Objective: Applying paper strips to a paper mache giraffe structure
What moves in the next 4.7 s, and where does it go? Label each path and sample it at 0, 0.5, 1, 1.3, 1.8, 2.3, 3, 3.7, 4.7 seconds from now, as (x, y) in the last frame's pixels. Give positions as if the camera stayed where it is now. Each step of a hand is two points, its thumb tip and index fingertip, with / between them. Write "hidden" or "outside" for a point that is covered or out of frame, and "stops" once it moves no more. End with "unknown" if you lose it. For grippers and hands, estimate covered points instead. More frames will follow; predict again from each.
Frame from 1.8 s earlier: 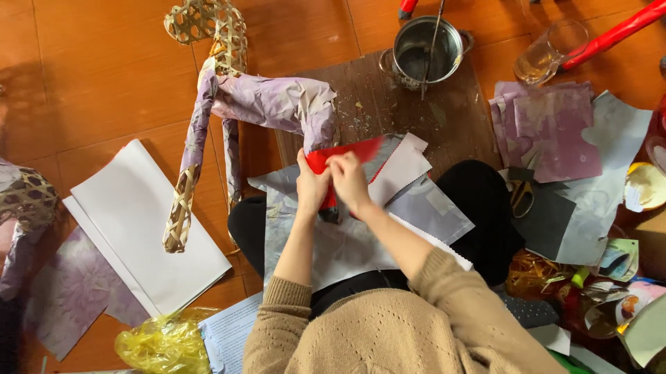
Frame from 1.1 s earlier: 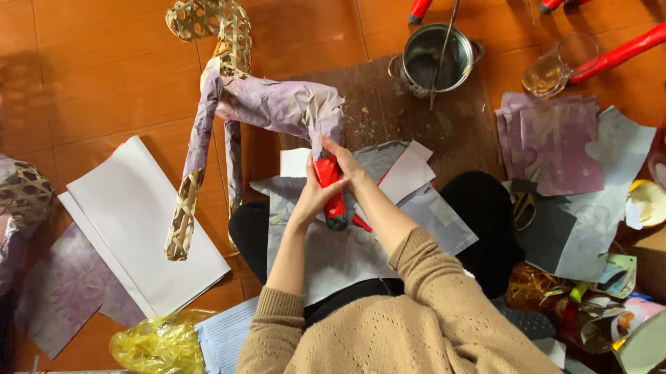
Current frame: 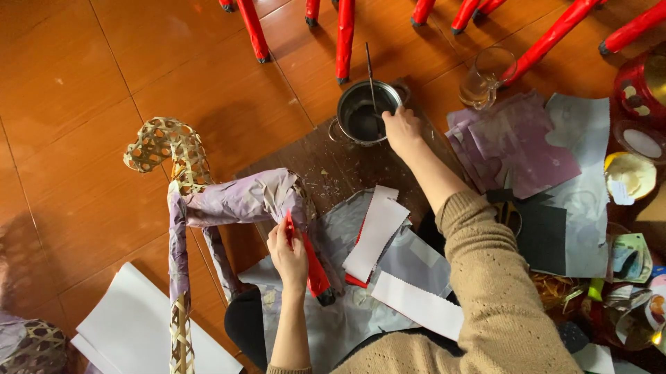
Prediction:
paper mache giraffe on a woven bamboo frame: (235, 202) (231, 205) (237, 202) (234, 203) (230, 204) (230, 206) (230, 202) (233, 201) (220, 162)
thin glue stick: (379, 123) (364, 160) (302, 243) (310, 243) (355, 139) (391, 135) stops
red paper strip with white back: (310, 262) (304, 263) (304, 259) (300, 261) (297, 265) (295, 258) (290, 239) (287, 239) (281, 182)
left hand: (296, 231)/(285, 217) (277, 236)/(270, 218) (290, 244)/(265, 221) (289, 252)/(263, 222) (286, 254)/(258, 222) (248, 246)/(257, 220) (299, 254)/(291, 246) (297, 257)/(299, 256) (147, 294)/(135, 280)
right hand: (392, 123)/(389, 118) (395, 183)/(386, 176) (343, 251)/(330, 247) (351, 248)/(339, 245) (374, 170)/(373, 169) (285, 235)/(300, 225) (288, 211)/(299, 212) (275, 184)/(288, 167) (293, 206)/(290, 200)

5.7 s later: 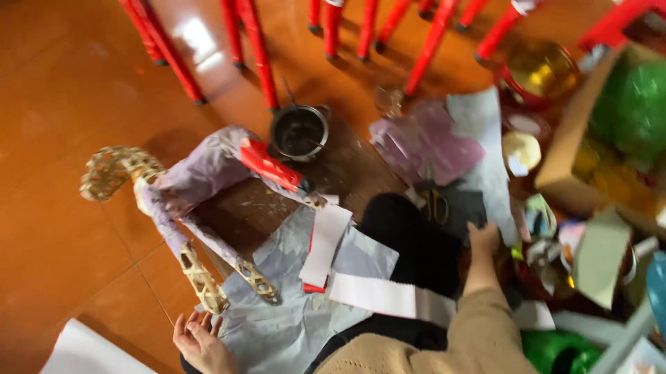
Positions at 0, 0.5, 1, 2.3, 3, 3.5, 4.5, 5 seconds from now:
black paper square: (466, 210) (470, 209) (477, 208) (250, 310) (193, 322) (217, 297) (234, 290) (225, 303)
left hand: (189, 323)/(183, 317) (199, 325)/(197, 317) (208, 331)/(211, 323) (228, 327)/(237, 315) (201, 333)/(221, 306) (214, 287)/(213, 288) (229, 269)/(218, 266) (220, 273)/(217, 266)
right hand: (469, 220)/(486, 220) (488, 208)/(496, 214) (509, 198)/(511, 204) (275, 282)/(275, 277) (222, 303)/(227, 299) (217, 275)/(218, 266) (243, 286)/(247, 277) (231, 284)/(225, 273)

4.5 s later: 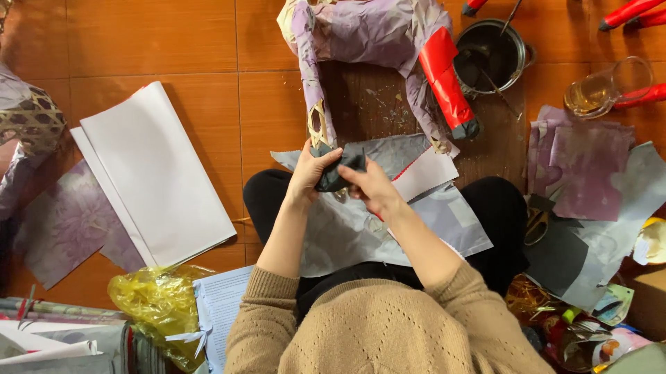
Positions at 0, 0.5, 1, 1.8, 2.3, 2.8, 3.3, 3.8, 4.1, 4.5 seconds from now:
paper mache giraffe on a woven bamboo frame: (362, 31) (361, 36) (368, 39) (381, 40) (384, 18) (388, 7) (385, 10) (386, 7) (384, 6) (391, 6)
black paper square: (337, 169) (325, 175) (314, 176) (315, 168) stops
long red paper strip with white back: (442, 247) (442, 247) (442, 247) (439, 256) (446, 228) (526, 116) (463, 109) (484, 122) (486, 120) (594, 82)
curled red and white paper strip: hidden hidden hidden hidden (470, 253) (571, 126) (570, 149) (543, 121) (568, 134) (568, 134)
left hand: (342, 147)/(323, 134) (338, 146)/(324, 134) (322, 139)/(315, 134) (328, 147)/(318, 131) (325, 147)/(316, 139) (322, 149)/(315, 148) (324, 148)/(319, 134) (324, 145)/(318, 136) (323, 147)/(317, 137) (324, 148)/(316, 145)
right hand: (339, 170)/(344, 164) (329, 160)/(330, 146) (322, 155)/(317, 149) (413, 241)/(424, 230) (446, 216)/(442, 198) (504, 48)/(500, 49) (460, 49)/(458, 61) (554, 100)/(549, 99) (477, 95)/(497, 111) (522, 87)/(537, 85)

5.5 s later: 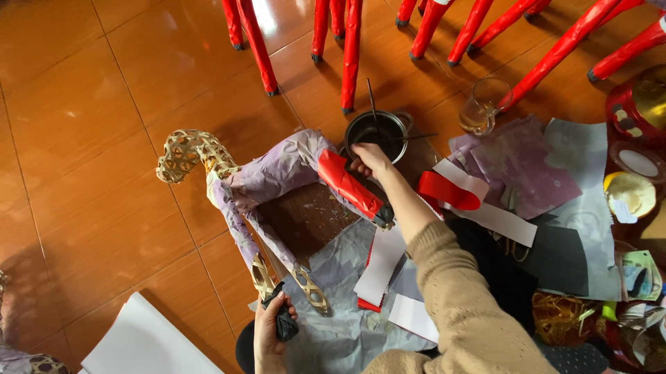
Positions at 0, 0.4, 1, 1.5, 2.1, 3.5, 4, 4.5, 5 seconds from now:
black paper square: (283, 321) (286, 317) (283, 317) (283, 314) (288, 321) (293, 324) (293, 324) (296, 325) (298, 333)
long red paper strip with white back: (425, 204) (425, 204) (425, 204) (401, 181) (424, 181) outside (264, 354) (275, 347) (285, 344)
left hand: (283, 293)/(276, 284) (285, 290)/(278, 276) (282, 291)/(275, 278) (282, 289)/(275, 275) (291, 295)/(281, 291) (262, 314)/(265, 313) (268, 309)/(273, 317) (280, 308)/(270, 297) (299, 296)/(276, 287)
right hand: (350, 149)/(346, 154) (340, 153)/(346, 159) (346, 159)/(336, 163) (390, 183)/(397, 181) (361, 147)/(360, 146) (296, 328)/(282, 318) (299, 292)/(304, 290) (296, 290)/(301, 283) (275, 292)/(280, 291)

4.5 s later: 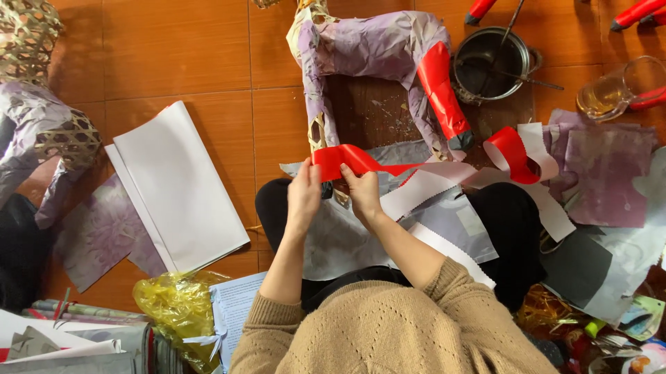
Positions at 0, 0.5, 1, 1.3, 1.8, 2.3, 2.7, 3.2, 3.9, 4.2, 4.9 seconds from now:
long red paper strip with white back: (356, 161) (379, 164) (389, 183) (259, 144) (352, 134) (335, 134) (318, 133) (332, 140) (337, 139) stops
left hand: (319, 168)/(312, 156) (339, 168)/(319, 152) (321, 169)/(300, 152) (255, 126)/(213, 115) (333, 147)/(312, 132) (333, 184)/(311, 157) (331, 181)/(311, 169) (329, 181)/(314, 179) (306, 169)/(306, 161) (334, 149)/(320, 144) (322, 161)/(313, 143)
right hand: (337, 163)/(342, 161) (318, 154)/(319, 158) (309, 162)/(313, 157) (303, 163)/(317, 145) (335, 154)/(345, 166) (332, 144)/(336, 143) (315, 146)/(319, 145) (341, 145)/(342, 142) (345, 144)/(345, 142) (340, 144)/(342, 147) (315, 147)/(317, 148)

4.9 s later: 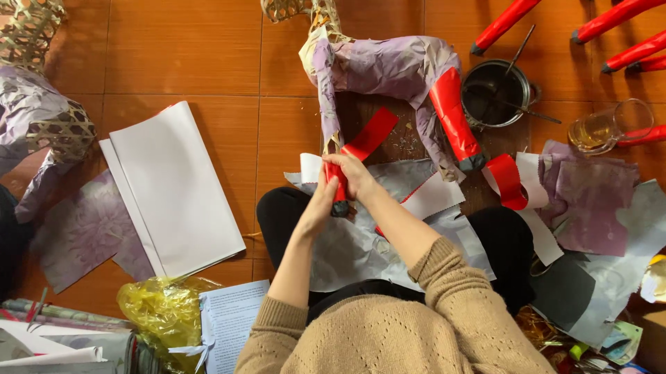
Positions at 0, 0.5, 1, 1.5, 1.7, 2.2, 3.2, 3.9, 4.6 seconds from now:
long red paper strip with white back: (352, 156) (285, 146) (366, 141) (346, 153) (333, 165) (327, 159) (324, 147) (340, 112) (332, 150)
left hand: (337, 177)/(326, 159) (275, 129)/(231, 114) (348, 151)/(329, 131) (350, 167)/(320, 148) (353, 166)/(321, 141) (325, 99)/(310, 63) (336, 134)/(306, 116) (333, 106)/(306, 94) (346, 125)/(317, 105)
right hand: (323, 161)/(324, 162) (319, 162)/(330, 151) (344, 157)/(348, 168) (340, 150)/(336, 153) (317, 144)/(318, 150) (321, 156)/(338, 119) (312, 115)/(311, 123) (338, 112)/(340, 120) (311, 106)/(314, 109)

